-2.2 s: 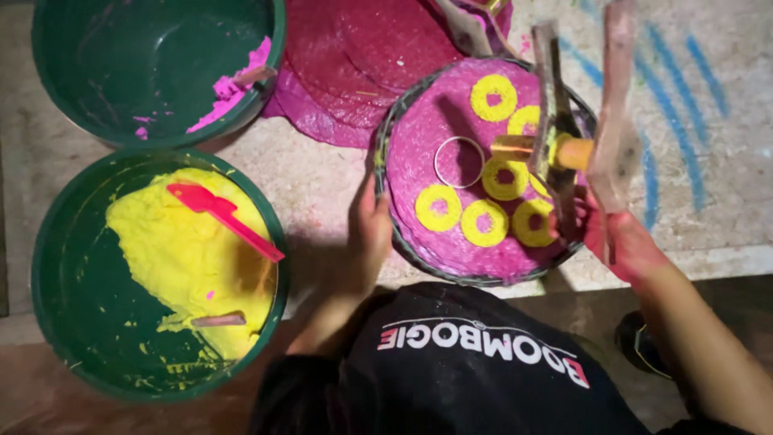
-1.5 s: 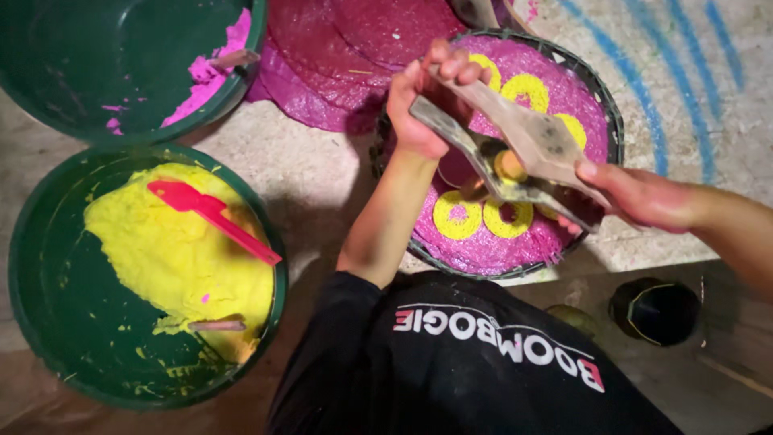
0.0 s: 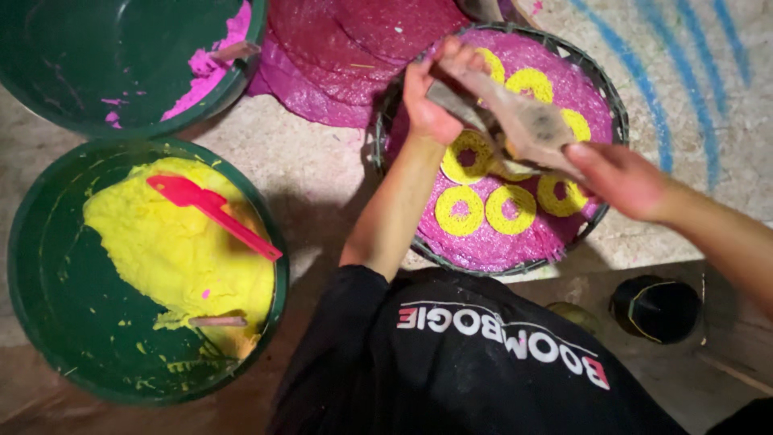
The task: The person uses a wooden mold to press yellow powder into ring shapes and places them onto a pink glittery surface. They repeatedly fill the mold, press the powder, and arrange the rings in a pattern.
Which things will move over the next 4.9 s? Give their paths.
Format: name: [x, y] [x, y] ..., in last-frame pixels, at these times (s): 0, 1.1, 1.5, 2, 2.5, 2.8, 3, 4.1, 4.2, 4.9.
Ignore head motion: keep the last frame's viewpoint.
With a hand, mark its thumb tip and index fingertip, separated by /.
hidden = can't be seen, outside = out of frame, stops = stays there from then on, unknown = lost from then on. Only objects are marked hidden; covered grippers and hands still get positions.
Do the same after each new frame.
wooden dough press with yellow plunger: [525, 135] [639, 146] [607, 135] [464, 78] [454, 78] [440, 70] [437, 75] [596, 79] [607, 95] [655, 154]
thin white ring: hidden [459, 101] [445, 100] [440, 106] [435, 111] [435, 111] [435, 111] [443, 99] [441, 100] [412, 155]
left hand: [432, 62]/[457, 61] [464, 134]/[443, 74] [454, 110]/[425, 57] [337, 2]/[377, 19] [355, 21]/[375, 43] outside/[356, 24] [333, 7]/[355, 30] [441, 135]/[437, 67] [443, 134]/[439, 66] [412, 182]/[409, 116]
right hand: [575, 152]/[572, 177] [688, 206]/[607, 181] [652, 186]/[590, 174] [510, 87]/[518, 127] [488, 93]/[511, 112] [470, 86]/[486, 94] [470, 89]/[483, 103] [619, 133]/[574, 132] [634, 147]/[584, 145] [674, 214]/[622, 193]

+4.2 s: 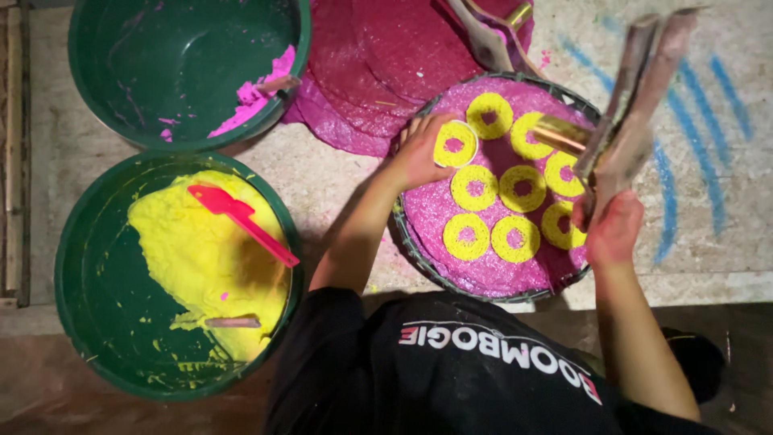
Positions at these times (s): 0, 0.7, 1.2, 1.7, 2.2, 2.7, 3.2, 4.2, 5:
wooden dough press with yellow plunger: [606, 147] [653, 203] [520, 241] outside outside [112, 417] [106, 424] [157, 374] [213, 323]
thin white ring: [454, 144] [425, 191] [431, 203] [436, 216] stops
wooden-handled knife with yellow dough: [227, 323] [227, 323] [227, 323] [227, 323] [227, 323] [227, 323] [191, 339] [255, 303] [241, 364]
left hand: [454, 174]/[454, 114] [424, 216]/[424, 156] [460, 272]/[470, 213] outside/[449, 422] outside [170, 398]/[156, 391] [135, 403]/[79, 426] [180, 369]/[110, 373] [241, 334]/[180, 306]
right hand: [632, 195]/[587, 191] [674, 260]/[624, 238] [552, 296]/[559, 264] outside/[513, 434] outside/[407, 423] [181, 340]/[156, 316] [195, 330]/[193, 323] [277, 303]/[271, 299] [289, 342]/[258, 340]

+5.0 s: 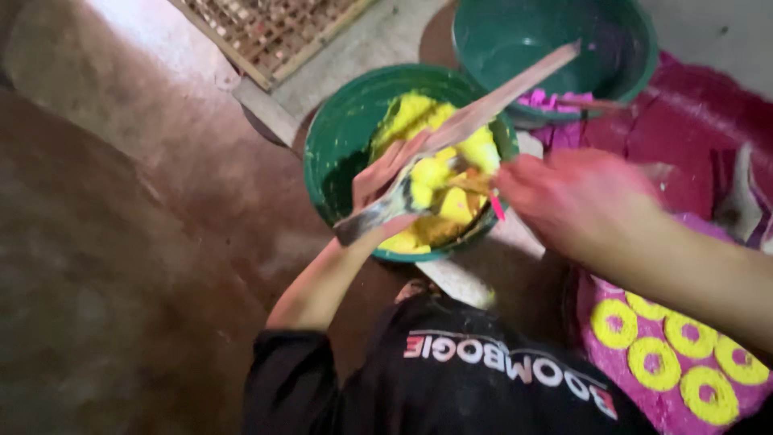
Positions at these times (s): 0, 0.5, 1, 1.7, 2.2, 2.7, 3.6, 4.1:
wooden dough press with yellow plunger: [429, 163] [415, 149] [389, 143] [380, 119] [304, 71] [702, 213] [766, 237] [713, 205]
wooden-handled knife with yellow dough: [486, 185] [493, 147] [469, 169] [463, 146] [414, 198] [393, 210] stops
left hand: [435, 186]/[426, 133] [406, 155]/[397, 119] [399, 157]/[385, 120] [408, 140]/[389, 98] [339, 115]/[334, 97] [552, 271]/[580, 233] [653, 158]/[749, 153] [619, 124]/[637, 139]
right hand: [533, 202]/[513, 182] [571, 176]/[544, 161] [507, 196]/[492, 177] [478, 172]/[472, 160] [436, 205]/[420, 179] [755, 259]/outside [745, 350]/[667, 343] [697, 282]/[651, 309]

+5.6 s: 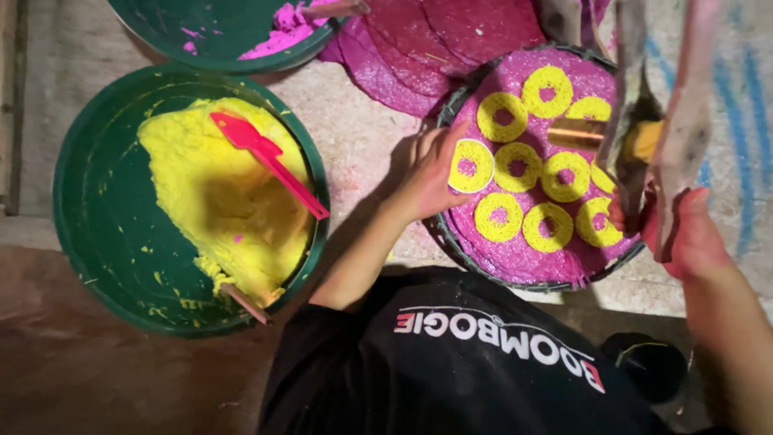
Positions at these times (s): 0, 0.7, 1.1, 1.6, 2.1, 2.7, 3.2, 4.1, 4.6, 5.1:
wooden dough press with yellow plunger: [646, 141] outside outside stops
wooden dough press with pink plunger: [570, 22] [570, 22] outside outside [537, 123] [502, 115] [546, 74] [564, 126] [576, 122] [508, 352]
thin white ring: [469, 166] [396, 194] [388, 208] stops
left hand: [470, 196]/[461, 120] [415, 210]/[375, 171] [421, 223]/[381, 177] [505, 144]/[467, 73] [435, 38]/[447, 56] [415, 30]/[423, 52] outside/[467, 7] [489, 36]/[489, 61] [503, 34]/[503, 58] [487, 356]/[501, 309]
right hand: [705, 193]/[629, 183] [456, 10]/outside [559, 31]/outside [660, 11]/outside [567, 128]/[559, 173] [529, 129]/[527, 148] [574, 96]/[574, 121] [589, 140]/[586, 160] [587, 142]/[586, 147] [589, 388]/[595, 287]

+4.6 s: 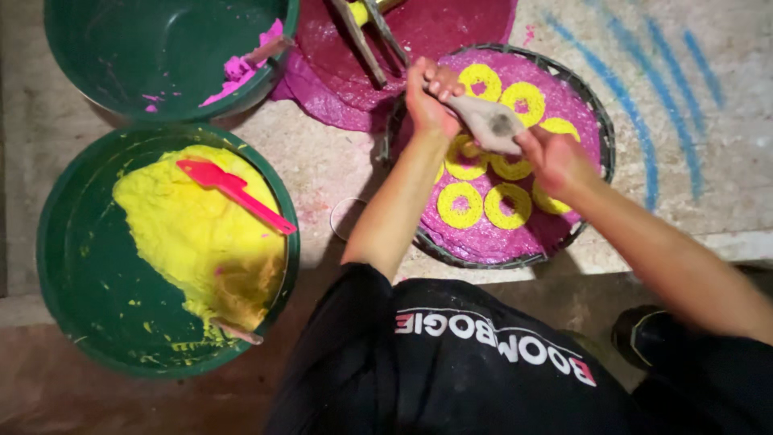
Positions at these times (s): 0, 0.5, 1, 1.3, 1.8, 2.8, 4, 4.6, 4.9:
wooden dough press with pink plunger: [493, 124] [427, 328] outside [134, 357] [61, 104] [95, 97] [181, 261] [233, 260] [238, 251]
wooden-handled knife with pink dough: [266, 51] [266, 51] [266, 51] [266, 51] [265, 86] [226, 110] [289, 216] [312, 240] [304, 256]
left hand: [421, 60]/[427, 80] [436, 350]/[440, 303] outside/[347, 433] [181, 324]/[193, 300] [139, 120]/[123, 105] [155, 90]/[116, 83] [230, 248]/[216, 230] [262, 247]/[238, 219] [275, 244]/[244, 213]
right hand: [518, 140]/[522, 145] [508, 358]/[493, 264] outside/[476, 392] [268, 161]/[268, 138] [280, 88]/[288, 78] [245, 108]/[223, 110] [364, 195]/[331, 185] [374, 222]/[335, 212] [361, 250]/[327, 234]

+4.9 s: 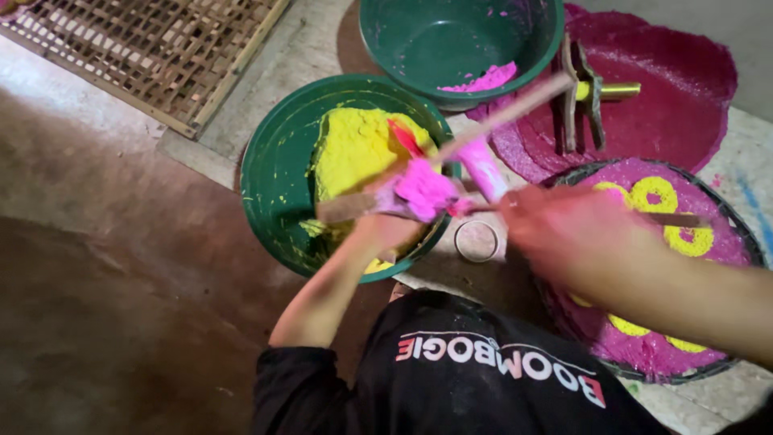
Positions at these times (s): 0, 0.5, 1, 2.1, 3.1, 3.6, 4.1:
wooden dough press with pink plunger: [425, 181] [431, 185] [431, 171] [392, 142] [352, 80] [456, 147] [522, 257]
wooden-handled knife with pink dough: [495, 207] [490, 204] [475, 182] [467, 143] [441, 162] [478, 120] [513, 81]
left hand: [439, 199]/[431, 165] [445, 198]/[432, 155] [445, 196]/[438, 164] [402, 149]/[387, 125] [369, 119]/[352, 81] [432, 210]/[449, 190] [515, 281]/[516, 256]
right hand: [540, 232]/[519, 204] [514, 228]/[486, 191] [513, 202]/[492, 178] [510, 190]/[486, 147] [468, 170]/[455, 143] [513, 90]/[504, 31] [582, 294]/[604, 298]

